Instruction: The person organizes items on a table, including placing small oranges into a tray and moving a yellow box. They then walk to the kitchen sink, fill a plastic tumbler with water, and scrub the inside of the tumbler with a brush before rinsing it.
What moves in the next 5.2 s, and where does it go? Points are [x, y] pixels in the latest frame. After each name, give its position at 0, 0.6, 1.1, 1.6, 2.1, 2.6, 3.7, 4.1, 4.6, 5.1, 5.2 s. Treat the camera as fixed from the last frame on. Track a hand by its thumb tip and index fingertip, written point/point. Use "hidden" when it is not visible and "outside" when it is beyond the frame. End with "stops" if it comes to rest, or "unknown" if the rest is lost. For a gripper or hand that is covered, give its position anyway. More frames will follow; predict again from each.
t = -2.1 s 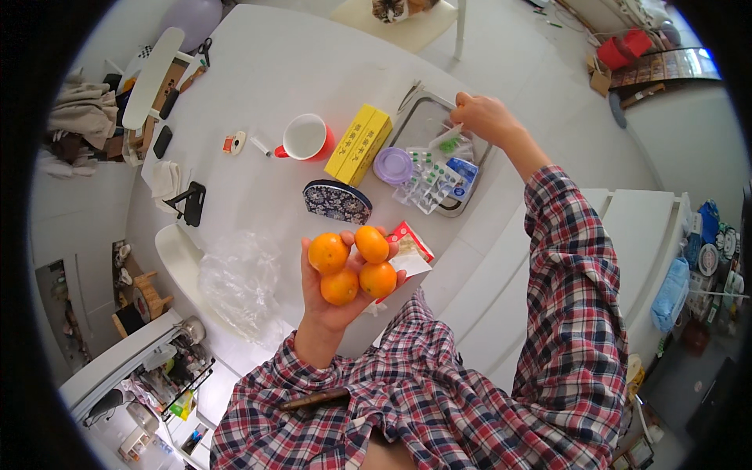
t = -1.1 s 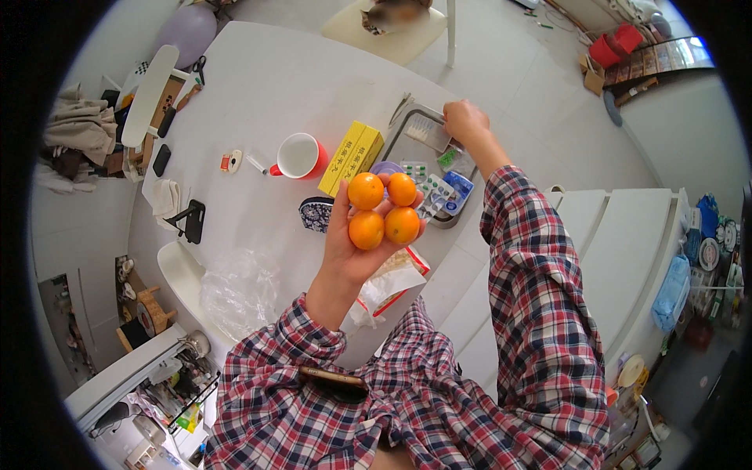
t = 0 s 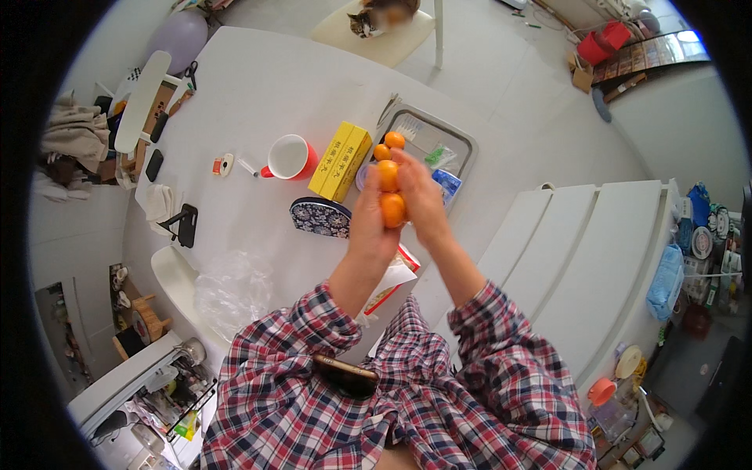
bunch of four small oranges: [390, 194] [420, 171] [421, 147] stops
blue and white packet: [445, 186] [445, 186] [445, 186] [445, 186] [445, 186] [445, 188] [435, 201] stops
left hand: [368, 171]/[388, 168] [417, 168]/[405, 151] [356, 190]/[342, 165] [336, 185]/[325, 162] [345, 189]/[334, 168] [382, 212]/[381, 201] [378, 196]/[378, 168] [347, 202]/[334, 172] [348, 191]/[324, 163] [348, 184]/[318, 163] [350, 184]/[317, 161]
right hand: [398, 168]/[398, 148] [423, 163]/[412, 159] [415, 136]/[427, 129] [422, 136]/[439, 119] [435, 214]/[442, 215] [426, 203]/[434, 198] [440, 209]/[452, 190] [456, 155]/[461, 146] [458, 159]/[461, 154] [398, 157]/[400, 153] [381, 150]/[379, 148]

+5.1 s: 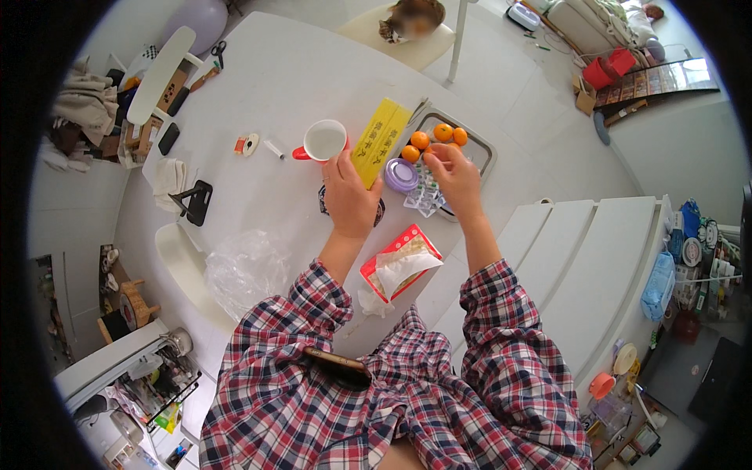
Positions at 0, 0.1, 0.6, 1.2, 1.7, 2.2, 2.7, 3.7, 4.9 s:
yellow medicine box: [380, 141] [396, 138] [256, 209] [274, 256] [303, 247] [339, 249] [463, 314] [513, 421] [688, 320]
dark floral patterned pouch: [350, 206] [350, 206] [347, 201] [500, 171] [480, 161] [484, 151] stops
left hand: [378, 174]/[354, 149] [384, 172]/[358, 145] [277, 238]/[240, 225] [290, 280]/[256, 262] [310, 277]/[280, 258] [331, 272]/[313, 246] [394, 290]/[390, 235] [460, 384]/[479, 337] [667, 313]/[678, 290]
right hand: [429, 154]/[430, 150] [418, 143]/[414, 143] [371, 199]/[368, 183] [500, 170]/[501, 171] [484, 165]/[485, 182] [465, 194]/[480, 173] [454, 308]/[484, 274] [525, 411]/[560, 391] [628, 400]/[643, 415]

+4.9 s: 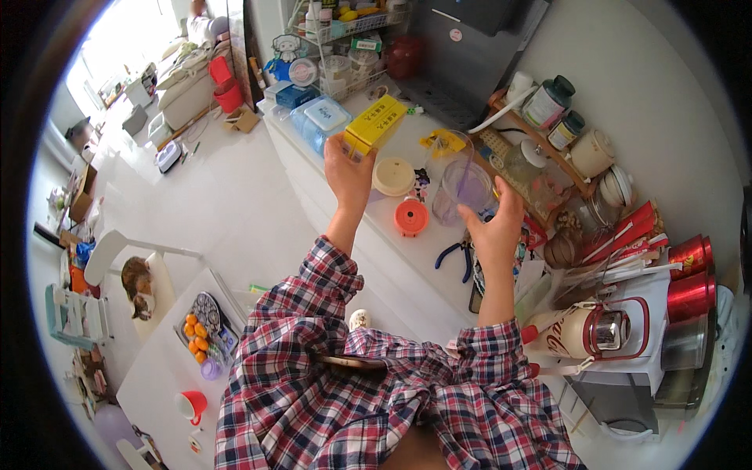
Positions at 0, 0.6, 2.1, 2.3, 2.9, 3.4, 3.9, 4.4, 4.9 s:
yellow medicine box: [375, 125] [374, 129] [365, 21] [366, 16] outside outside hidden hidden hidden
left hand: [372, 151]/[346, 138] [371, 157]/[346, 142] [359, 23]/[331, 36] [364, 21]/[336, 29] outside outside [421, 29]/[425, 19] [379, 208]/[382, 189] [416, 225]/[421, 189]
right hand: [462, 210]/[500, 180] [465, 205]/[515, 169] [371, 32]/[368, 34] [373, 31]/[372, 33] outside/[535, 0] outside [539, 14]/[553, 18] [456, 216]/[511, 172] [452, 209]/[511, 170]

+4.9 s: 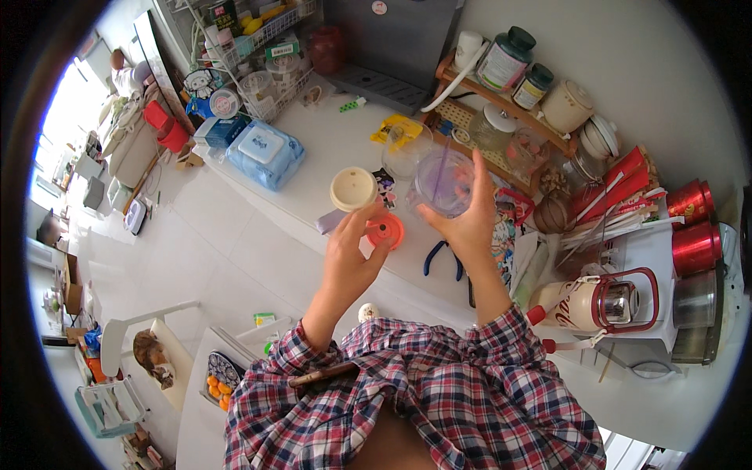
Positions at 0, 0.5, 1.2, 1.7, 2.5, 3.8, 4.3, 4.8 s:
clear plastic tumbler: [444, 184] [415, 246] [319, 276] [312, 288] [364, 358] [643, 420] [646, 404] [663, 393]
purple stirring stick: [439, 176] [397, 256] [309, 298] [301, 305] [347, 355] [646, 411] [646, 406] [667, 385]
cream lid with purple strap: [354, 189] [354, 189] [354, 189] [351, 189] [441, 260] [650, 415] [640, 415] [657, 411]
left hand: [387, 241]/[381, 202] [427, 272]/[382, 202] [348, 290]/[288, 253] [338, 302]/[283, 271] [398, 376]/[346, 326] [630, 435]/[646, 411] [629, 418]/[650, 397] [646, 407]/[669, 377]
right hand: [421, 210]/[477, 151] [395, 282]/[449, 192] [440, 232]/[453, 210] [359, 206]/[369, 171] [420, 287]/[479, 238] [644, 423]/[658, 414] [644, 422]/[640, 411] [663, 426]/[655, 403]

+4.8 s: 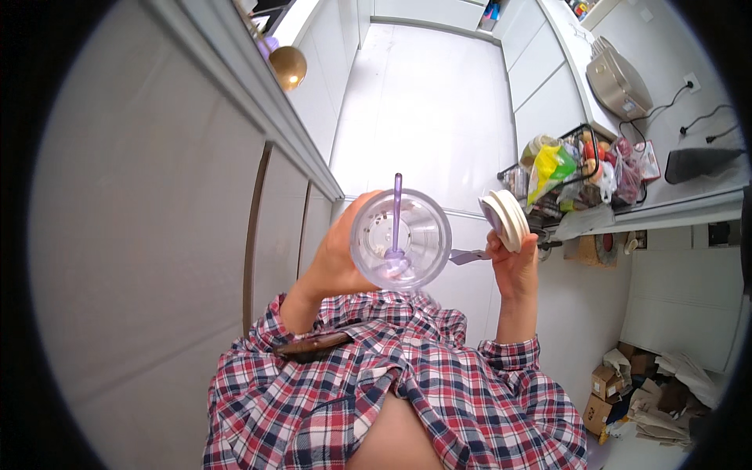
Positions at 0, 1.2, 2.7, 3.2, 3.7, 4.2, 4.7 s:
clear plastic tumbler: [401, 240] [232, 62] [223, 45] [216, 43] [213, 40] [215, 36] [206, 44]
purple stirring stick: [396, 219] [234, 53] [221, 30] [215, 12] outside [213, 22] [203, 28]
cream lid with purple strap: [504, 221] outside [282, 1] stops
left hand: [404, 283]/[395, 198] [249, 72]/[226, 59] [235, 47]/[211, 47] [227, 48]/[202, 45] [224, 41]/[200, 42] [226, 37]/[201, 37] [224, 41]/[192, 45]
right hand: [540, 239]/[495, 208] outside [216, 28]/[209, 25] [219, 3]/[212, 7] outside [220, 22]/[217, 16] [206, 31]/[207, 25]

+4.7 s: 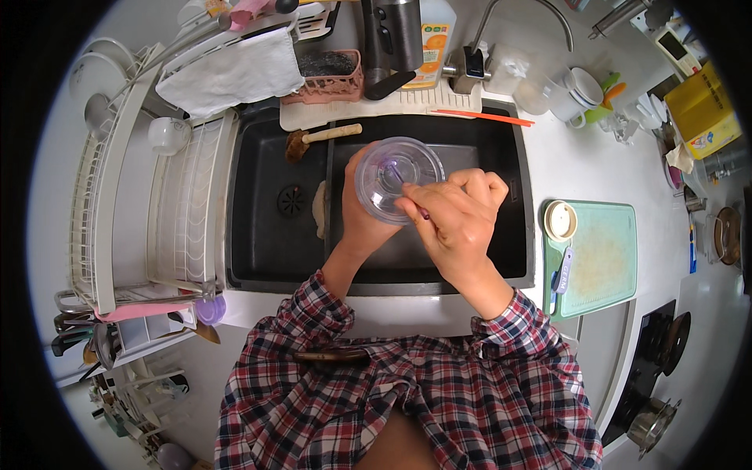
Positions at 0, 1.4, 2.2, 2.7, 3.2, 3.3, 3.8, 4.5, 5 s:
clear plastic tumbler: [399, 180] [420, 184] [423, 203] [423, 197] [414, 175] [413, 172] [408, 155] [417, 188] [411, 173]
purple stirring stick: [404, 186] [429, 182] [548, 194] [550, 163] [433, 54] [432, 58] [426, 79] [415, 119] hidden
left hand: [426, 208]/[379, 148] [432, 201]/[399, 145] [423, 219]/[421, 191] [422, 222]/[423, 175] [424, 211]/[399, 136] [423, 203]/[396, 129] [411, 195]/[411, 130] [393, 196]/[431, 163] [402, 216]/[407, 150]
right hand: [403, 206]/[413, 192] [435, 194]/[444, 184] [576, 203]/[577, 199] [578, 151]/[568, 155] [431, 64]/[426, 52] [422, 62]/[419, 49] [412, 71]/[412, 65] [408, 141]/[415, 128] [449, 158]/[450, 157]

